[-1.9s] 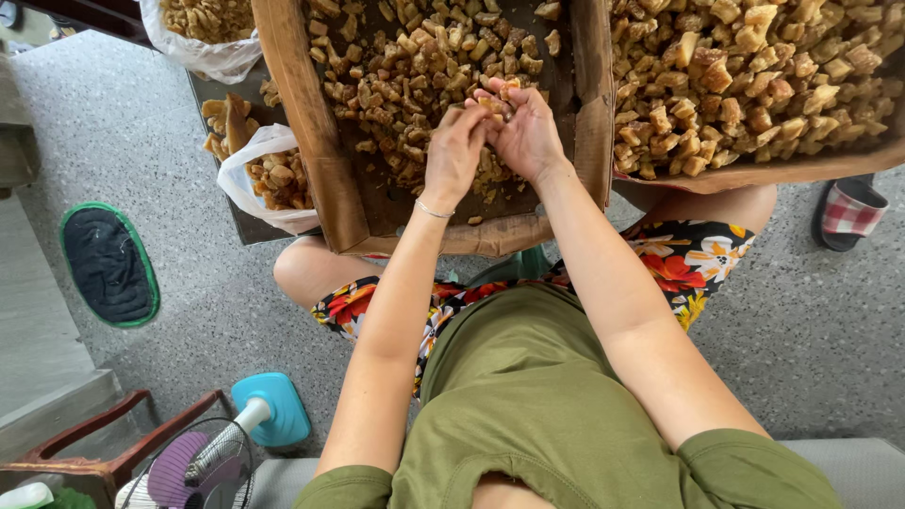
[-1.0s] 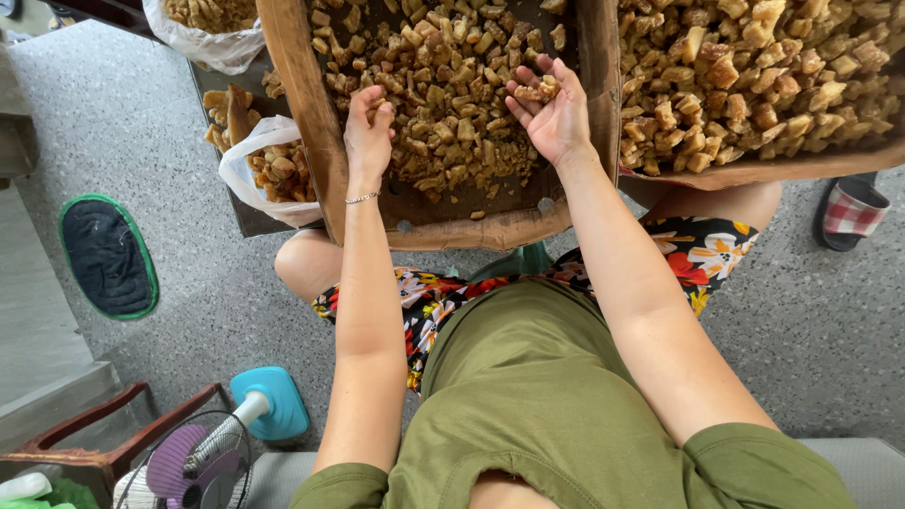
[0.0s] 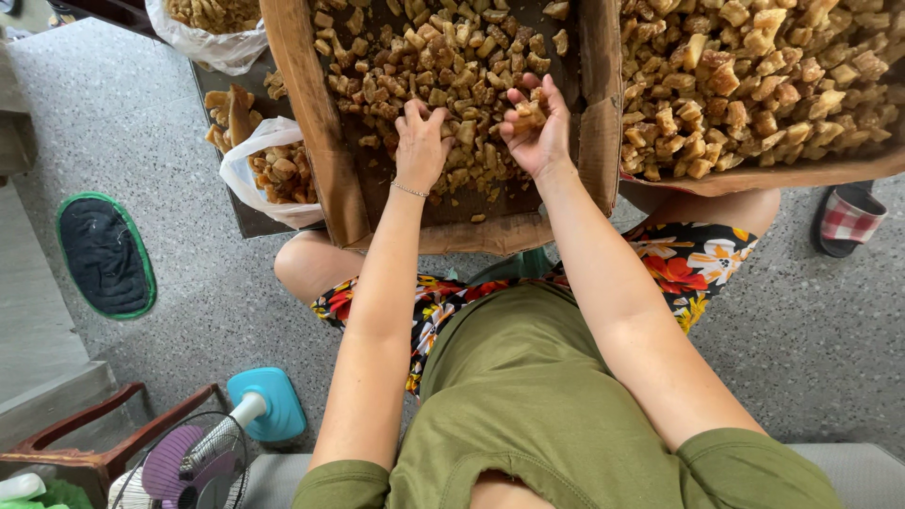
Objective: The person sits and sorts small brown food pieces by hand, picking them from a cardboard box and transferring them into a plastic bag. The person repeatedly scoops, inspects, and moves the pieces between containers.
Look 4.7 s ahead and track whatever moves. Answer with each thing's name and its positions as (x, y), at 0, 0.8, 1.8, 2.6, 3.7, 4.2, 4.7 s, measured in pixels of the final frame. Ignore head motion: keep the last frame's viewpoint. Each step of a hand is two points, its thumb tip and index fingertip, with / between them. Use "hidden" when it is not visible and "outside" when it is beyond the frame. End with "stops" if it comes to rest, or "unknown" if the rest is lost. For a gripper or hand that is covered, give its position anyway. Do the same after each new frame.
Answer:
handful of brown food pieces: (530, 113) (511, 109) (518, 114) (514, 109) (514, 112) hidden hidden
left hand: (449, 144)/(445, 115) (486, 119)/(490, 103) (439, 154)/(436, 127) (413, 110)/(414, 98) (415, 129)/(416, 123) (407, 136)/(405, 127) (466, 145)/(465, 121)
right hand: (548, 76)/(530, 79) (550, 79)/(505, 75) (546, 73)/(508, 82) (544, 76)/(511, 74) (531, 76)/(513, 70) unknown

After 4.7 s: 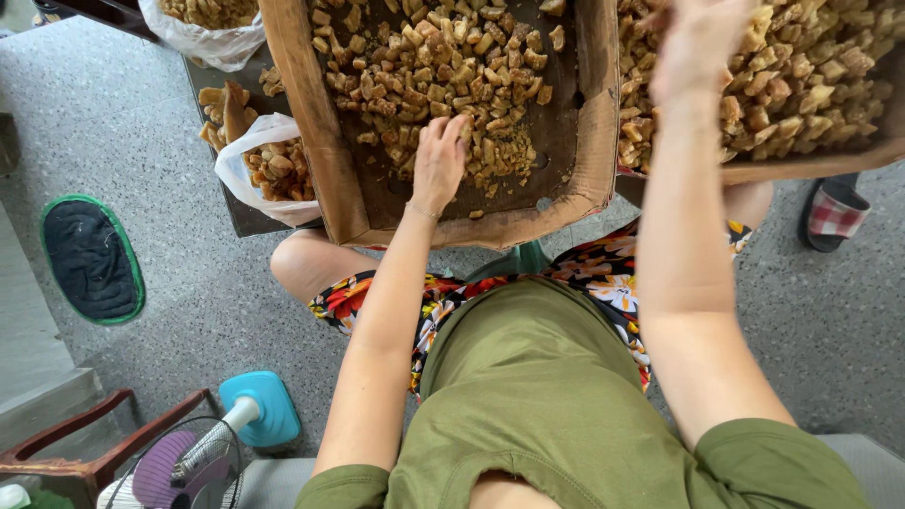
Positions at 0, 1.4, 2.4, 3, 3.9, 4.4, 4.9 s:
handful of brown food pieces: hidden (506, 106) (509, 101) (562, 67) (501, 97) (492, 109) (493, 109)
left hand: (461, 140)/(460, 115) (473, 129)/(473, 105) (482, 104)/(497, 60) (532, 91)/(554, 48) (477, 78)/(473, 56) (478, 97)/(474, 68) (469, 86)/(470, 72)
right hand: outside (510, 103)/(519, 91) (517, 74)/(507, 75) (593, 47)/(576, 31) (534, 59)/(505, 62) (526, 71)/(488, 72) (522, 69)/(491, 67)

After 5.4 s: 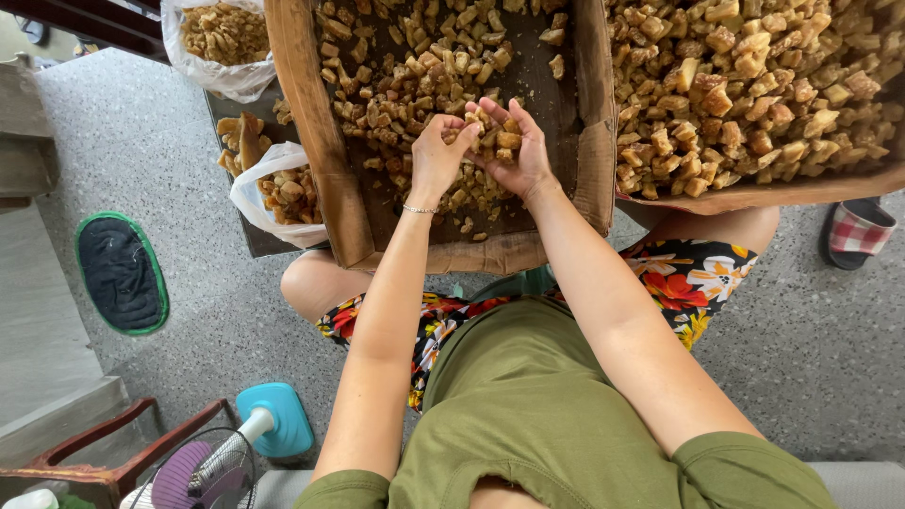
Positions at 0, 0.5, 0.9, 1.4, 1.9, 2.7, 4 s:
left hand: (473, 126)/(460, 124) (456, 120)/(468, 99) (474, 104)/(478, 86) (492, 132)/(489, 116) (468, 121)/(470, 120) (471, 129)/(474, 80) (451, 102)/(455, 95)
right hand: (514, 100)/(484, 100) (517, 99)/(478, 99) (506, 108)/(474, 116) (508, 102)/(476, 109) (485, 118)/(468, 114) (501, 106)/(469, 109) (490, 119)/(471, 107)

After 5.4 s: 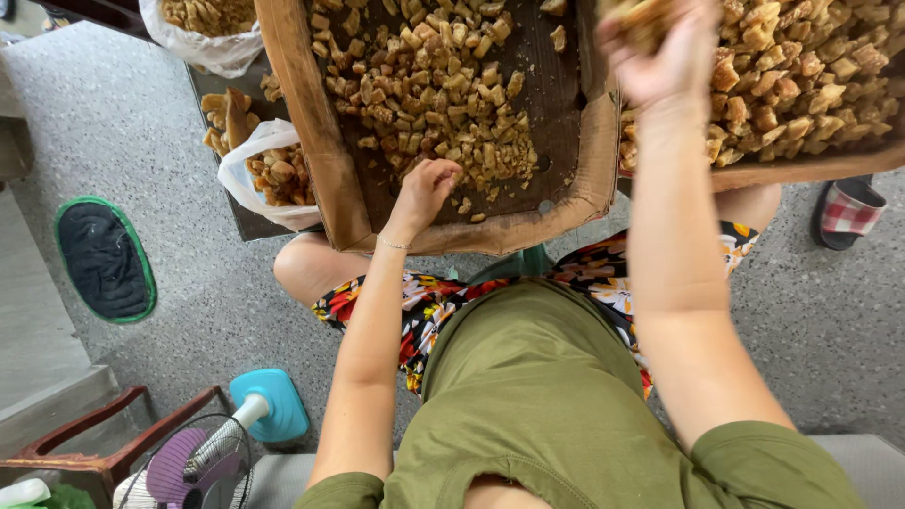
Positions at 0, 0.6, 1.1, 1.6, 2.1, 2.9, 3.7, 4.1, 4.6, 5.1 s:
handful of brown food pieces: hidden hidden (471, 148) (503, 132) (482, 139) (484, 121) (522, 110) (523, 111) (531, 101) (498, 115)
left hand: (450, 181)/(455, 168) (466, 201)/(477, 194) (440, 147)/(429, 107) (437, 175)/(442, 150) (441, 141)/(439, 125) (461, 135)/(452, 113) (449, 153)/(451, 140) (485, 145)/(487, 117) (478, 139)/(480, 125) (473, 109)/(474, 94)
right hand: outside (585, 16)/outside (479, 108)/(460, 121) (503, 102)/(496, 105) (494, 100)/(478, 100) (518, 84)/(492, 93) (544, 77)/(524, 79) (549, 71)/(530, 74) (568, 71)/(547, 63) (528, 76)/(495, 79)

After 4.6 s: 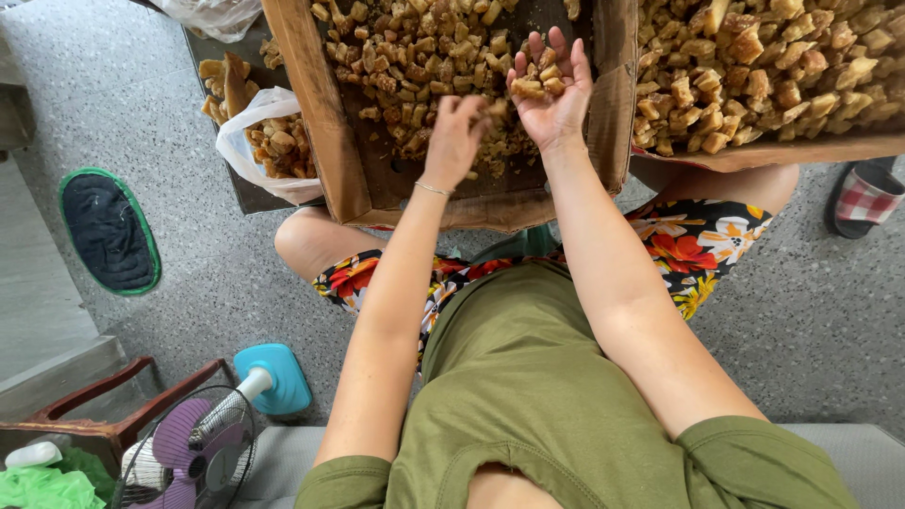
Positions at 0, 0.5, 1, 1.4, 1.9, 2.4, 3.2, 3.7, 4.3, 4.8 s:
handful of brown food pieces: (539, 78) (505, 92) (530, 86) (530, 85) (529, 85) (519, 90) (690, 23) hidden hidden hidden
left hand: (483, 118)/(485, 103) (479, 84)/(480, 69) (417, 142)/(423, 118) (411, 137)/(411, 122) (413, 146)/(415, 130) (434, 110)/(429, 95) (481, 122)/(488, 104) (499, 135)/(484, 93) (483, 117)/(482, 88) (442, 105)/(441, 83)
right hand: (579, 46)/(557, 38) (537, 50)/(502, 53) (559, 44)/(530, 38) (567, 46)/(527, 35) (568, 48)/(530, 40) (553, 50)/(510, 40) outside unknown

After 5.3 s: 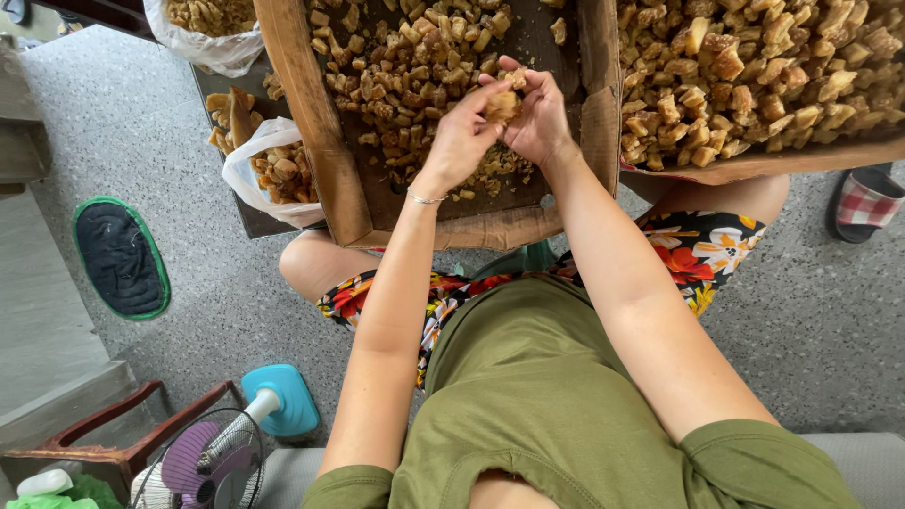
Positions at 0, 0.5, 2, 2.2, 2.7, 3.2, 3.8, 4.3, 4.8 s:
handful of brown food pieces: (506, 99) (553, 83) (526, 88) (519, 96) (511, 86) (506, 92) outside hidden hidden
left hand: (494, 126)/(505, 83) (449, 107)/(455, 79) (489, 97)/(498, 56) (509, 111)/(535, 69) (473, 81)/(475, 49) (464, 77)/(471, 64) (457, 137)/(457, 121) (452, 132)/(451, 117) (496, 154)/(500, 131)
right hand: (528, 70)/(499, 59) (571, 46)/(557, 46) (559, 55)/(528, 43) (544, 59)/(503, 56) (555, 45)/(509, 50) (547, 48)/(499, 51) outside (586, 38)/(579, 22) (538, 102)/(534, 77)

